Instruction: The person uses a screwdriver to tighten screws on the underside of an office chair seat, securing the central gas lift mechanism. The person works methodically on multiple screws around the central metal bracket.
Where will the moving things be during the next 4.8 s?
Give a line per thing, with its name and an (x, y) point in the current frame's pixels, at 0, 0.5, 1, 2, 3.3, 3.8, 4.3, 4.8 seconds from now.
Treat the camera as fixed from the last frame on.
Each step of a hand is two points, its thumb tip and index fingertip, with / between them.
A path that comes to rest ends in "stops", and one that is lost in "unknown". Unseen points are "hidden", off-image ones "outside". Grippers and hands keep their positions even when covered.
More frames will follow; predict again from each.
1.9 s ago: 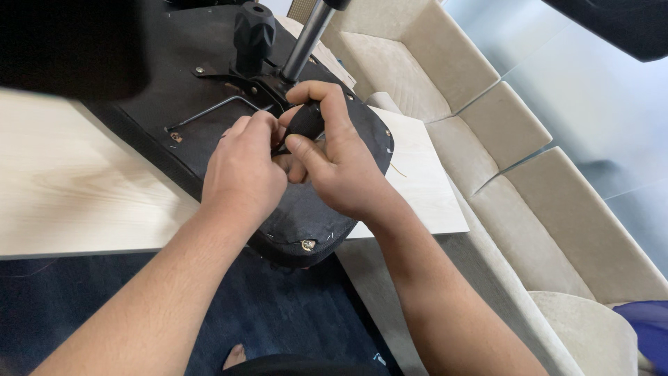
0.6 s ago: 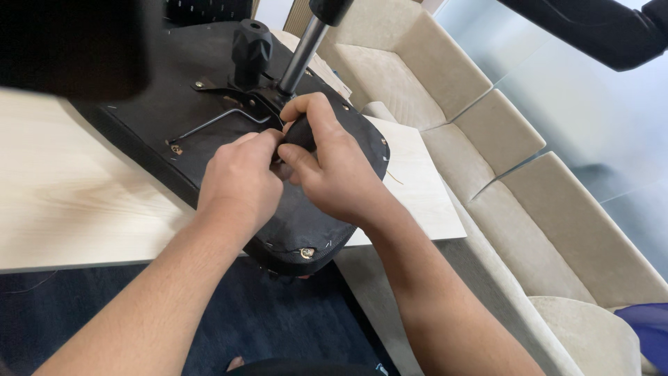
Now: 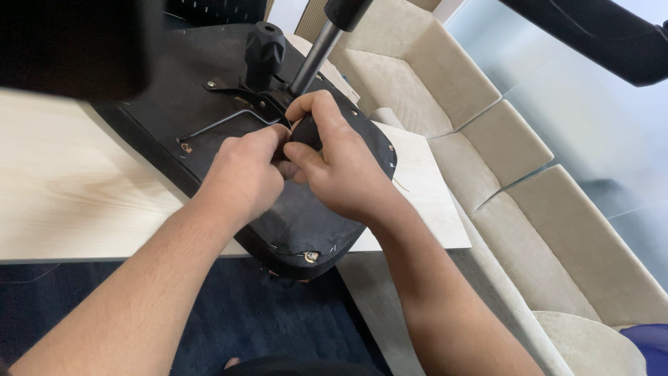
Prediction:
left hand: (296, 166)/(292, 146) (293, 166)/(289, 153) (298, 167)/(293, 151) (305, 175)/(300, 162) (298, 169)/(293, 155) (301, 169)/(295, 161) (302, 169)/(288, 158) (302, 174)/(291, 150)
right hand: (293, 153)/(298, 121) (284, 140)/(303, 116) (292, 153)/(301, 123) (308, 165)/(310, 143) (298, 157)/(299, 132) (294, 155)/(306, 135) (282, 142)/(305, 134) (295, 149)/(308, 135)

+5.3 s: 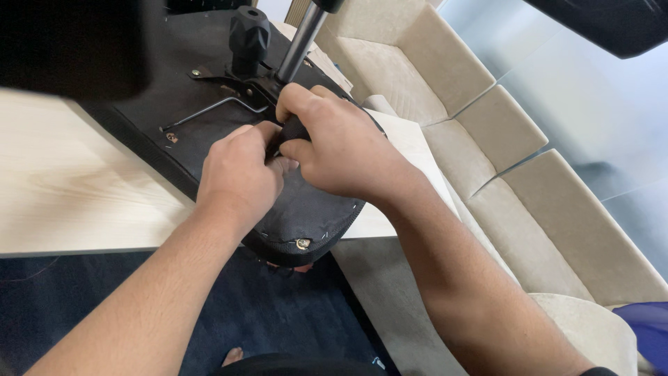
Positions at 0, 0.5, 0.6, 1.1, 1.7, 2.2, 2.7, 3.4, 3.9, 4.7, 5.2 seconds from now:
black-handled screwdriver: (286, 136) (281, 133) (281, 132) (281, 128) (273, 125) (277, 125) (279, 124) (277, 128) (285, 126) (279, 132) (280, 122)
left hand: (291, 161)/(283, 143) (289, 158)/(280, 140) (290, 158)/(279, 143) (282, 156)/(277, 136) (264, 153)/(264, 145) (273, 156)/(269, 134) (274, 159)/(266, 146) (264, 151)/(270, 128) (274, 151)/(272, 137) (280, 157)/(274, 138) (276, 149)/(272, 136)
right hand: (291, 148)/(292, 122) (275, 141)/(277, 114) (281, 144)/(275, 117) (273, 131)/(274, 97) (261, 133)/(265, 90) (262, 132)/(267, 83) (262, 125)/(278, 83) (266, 138)/(273, 81) (267, 133)/(289, 86) (279, 143)/(270, 95) (282, 133)/(268, 78)

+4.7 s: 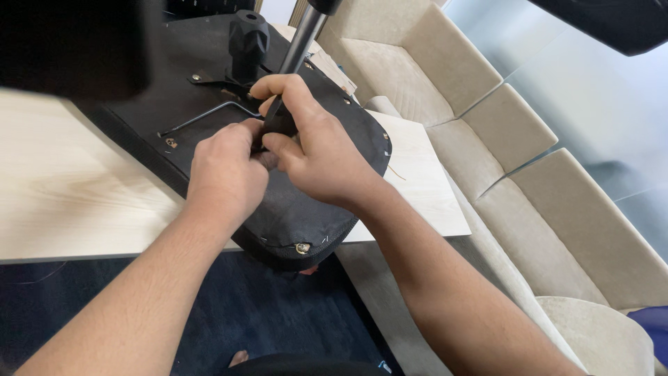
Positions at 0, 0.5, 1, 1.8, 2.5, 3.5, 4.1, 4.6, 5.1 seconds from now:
black-handled screwdriver: (271, 129) (272, 120) (269, 123) (287, 134) (275, 138) (276, 135) (275, 135) (277, 133) (287, 137)
left hand: (275, 154)/(268, 136) (270, 147)/(266, 134) (279, 154)/(269, 137) (287, 164)/(280, 150) (253, 201)/(243, 171) (245, 209)/(242, 175) (245, 211)/(242, 176) (236, 207)/(239, 174) (240, 201)/(237, 174)
right hand: (270, 141)/(260, 93) (272, 131)/(256, 75) (265, 130)/(263, 102) (279, 144)/(290, 140) (271, 143)/(274, 118) (272, 137)/(270, 106) (282, 139)/(269, 106) (279, 132)/(275, 98) (282, 137)/(300, 114)

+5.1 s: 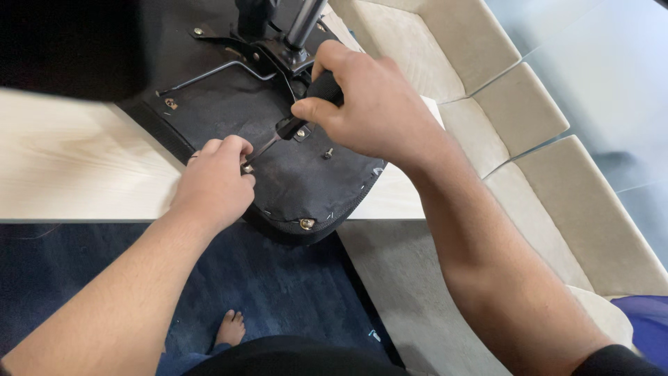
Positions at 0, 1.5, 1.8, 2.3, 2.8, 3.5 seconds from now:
black-handled screwdriver: (304, 111) (299, 95) (295, 94) (298, 93) (289, 91) (295, 81)
left hand: (249, 175)/(246, 147) (307, 116)/(292, 93) (311, 132)/(296, 105) (299, 121)/(295, 99) (297, 127)/(280, 110) (299, 125)/(285, 101)
right hand: (302, 109)/(322, 85) (308, 102)/(308, 80) (280, 86)/(308, 75) (303, 102)/(304, 73) (272, 81)/(295, 67) (280, 88)/(282, 49)

